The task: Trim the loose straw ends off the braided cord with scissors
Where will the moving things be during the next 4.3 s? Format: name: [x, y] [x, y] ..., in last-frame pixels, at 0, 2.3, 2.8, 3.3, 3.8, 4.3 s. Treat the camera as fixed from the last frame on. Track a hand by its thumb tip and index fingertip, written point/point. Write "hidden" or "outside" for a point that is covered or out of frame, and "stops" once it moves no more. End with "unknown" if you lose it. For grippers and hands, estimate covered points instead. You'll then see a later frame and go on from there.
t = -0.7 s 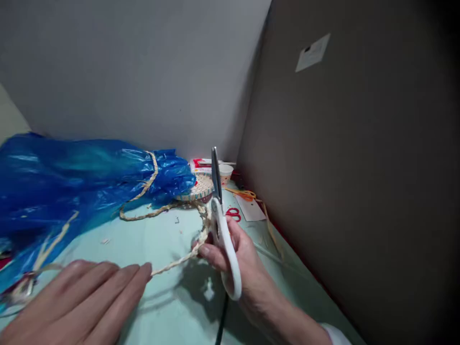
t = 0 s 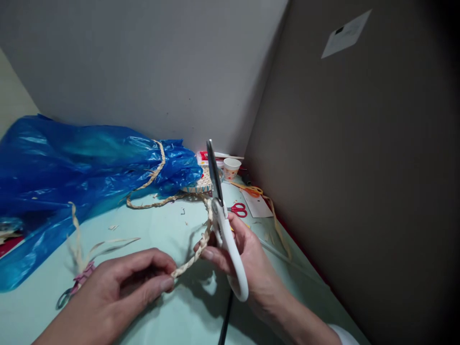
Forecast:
white-handled scissors: [222, 220] [199, 241] [202, 237] [201, 241] [203, 239] [208, 227]
braided straw cord: [195, 255] hidden hidden [162, 206] [162, 211] [151, 224]
right hand: [193, 263]/[215, 228] [229, 253]/[209, 217] [231, 252]/[213, 215] [229, 249]/[212, 218] [231, 242]/[213, 216] [233, 243]/[213, 220]

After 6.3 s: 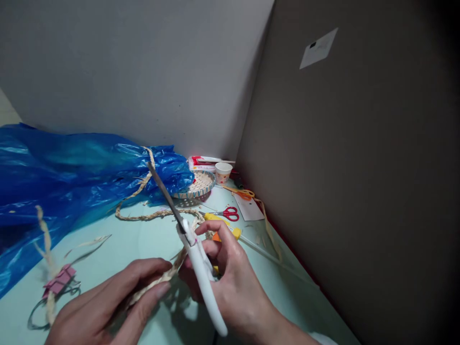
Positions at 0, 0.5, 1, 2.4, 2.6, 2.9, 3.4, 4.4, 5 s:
white-handled scissors: [190, 241] [199, 226] [197, 238] [211, 223] [211, 225] [202, 229] [191, 189] [218, 162] [221, 146]
braided straw cord: [174, 267] [156, 233] [129, 228] [161, 231] [164, 231] [152, 220] [164, 218] [185, 185] [180, 190]
right hand: [160, 289]/[198, 235] [216, 254]/[201, 224] [229, 250]/[201, 219] [196, 244]/[197, 221] [196, 246]/[195, 224] [199, 252]/[192, 231] [162, 201]/[185, 193] [195, 172]/[204, 172] [191, 170]/[205, 169]

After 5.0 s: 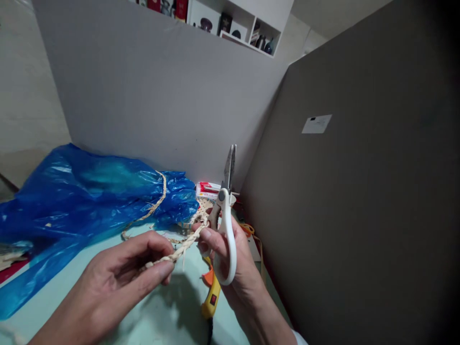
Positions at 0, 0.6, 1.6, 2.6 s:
white-handled scissors: [225, 206] [224, 207] [186, 238] [191, 234]
braided straw cord: [186, 244] [184, 249] [149, 200] [151, 202]
left hand: [179, 257]/[173, 264] [182, 266]/[176, 266] [142, 220]/[144, 215] [148, 242]/[143, 218]
right hand: [197, 232]/[209, 220] [199, 230]/[208, 220] [211, 259]/[194, 231] [216, 242]/[196, 217]

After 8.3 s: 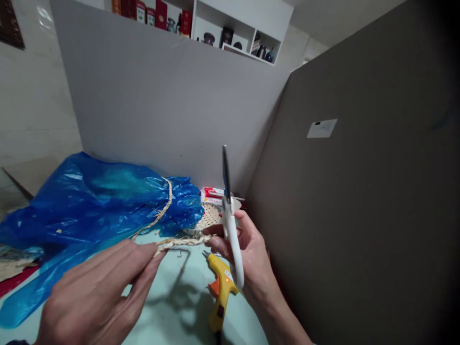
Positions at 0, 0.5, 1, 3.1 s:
white-handled scissors: [229, 216] [234, 212] [226, 217] [203, 243]
braided straw cord: [184, 241] [195, 246] hidden [180, 215]
left hand: [156, 259]/[159, 263] [179, 255]/[181, 266] unknown
right hand: [202, 245]/[222, 216] [207, 238]/[227, 213] [207, 235]/[219, 212] [219, 251]/[208, 228]

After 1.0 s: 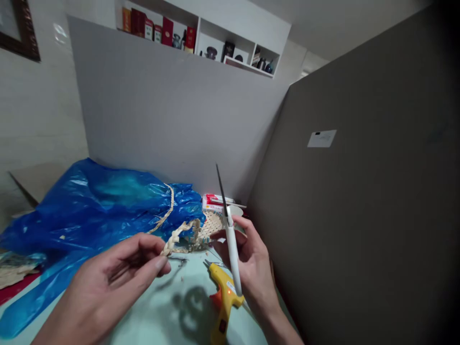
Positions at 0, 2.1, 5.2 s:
white-handled scissors: [229, 225] [207, 252] [216, 251]
right hand: [211, 244]/[223, 221] [222, 260]/[211, 237] [240, 254]/[218, 234]

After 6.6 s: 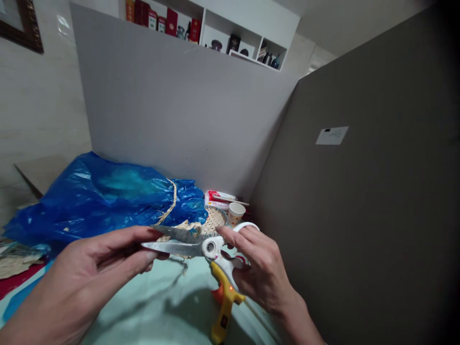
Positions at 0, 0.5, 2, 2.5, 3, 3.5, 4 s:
white-handled scissors: [211, 247] [212, 248] [242, 226] [247, 217] [231, 219] [214, 239] [209, 241]
braided straw cord: [183, 226] [183, 230] [202, 260] [202, 256] [183, 238] [164, 213] [168, 211]
left hand: [165, 247]/[158, 236] [172, 253]/[169, 249] [179, 278]/[184, 260] unknown
right hand: [243, 260]/[217, 236] [244, 258]/[220, 243] [221, 247]/[234, 226] [224, 246]/[235, 224] [224, 240]/[225, 221] [244, 253]/[222, 227] [238, 251]/[221, 226]

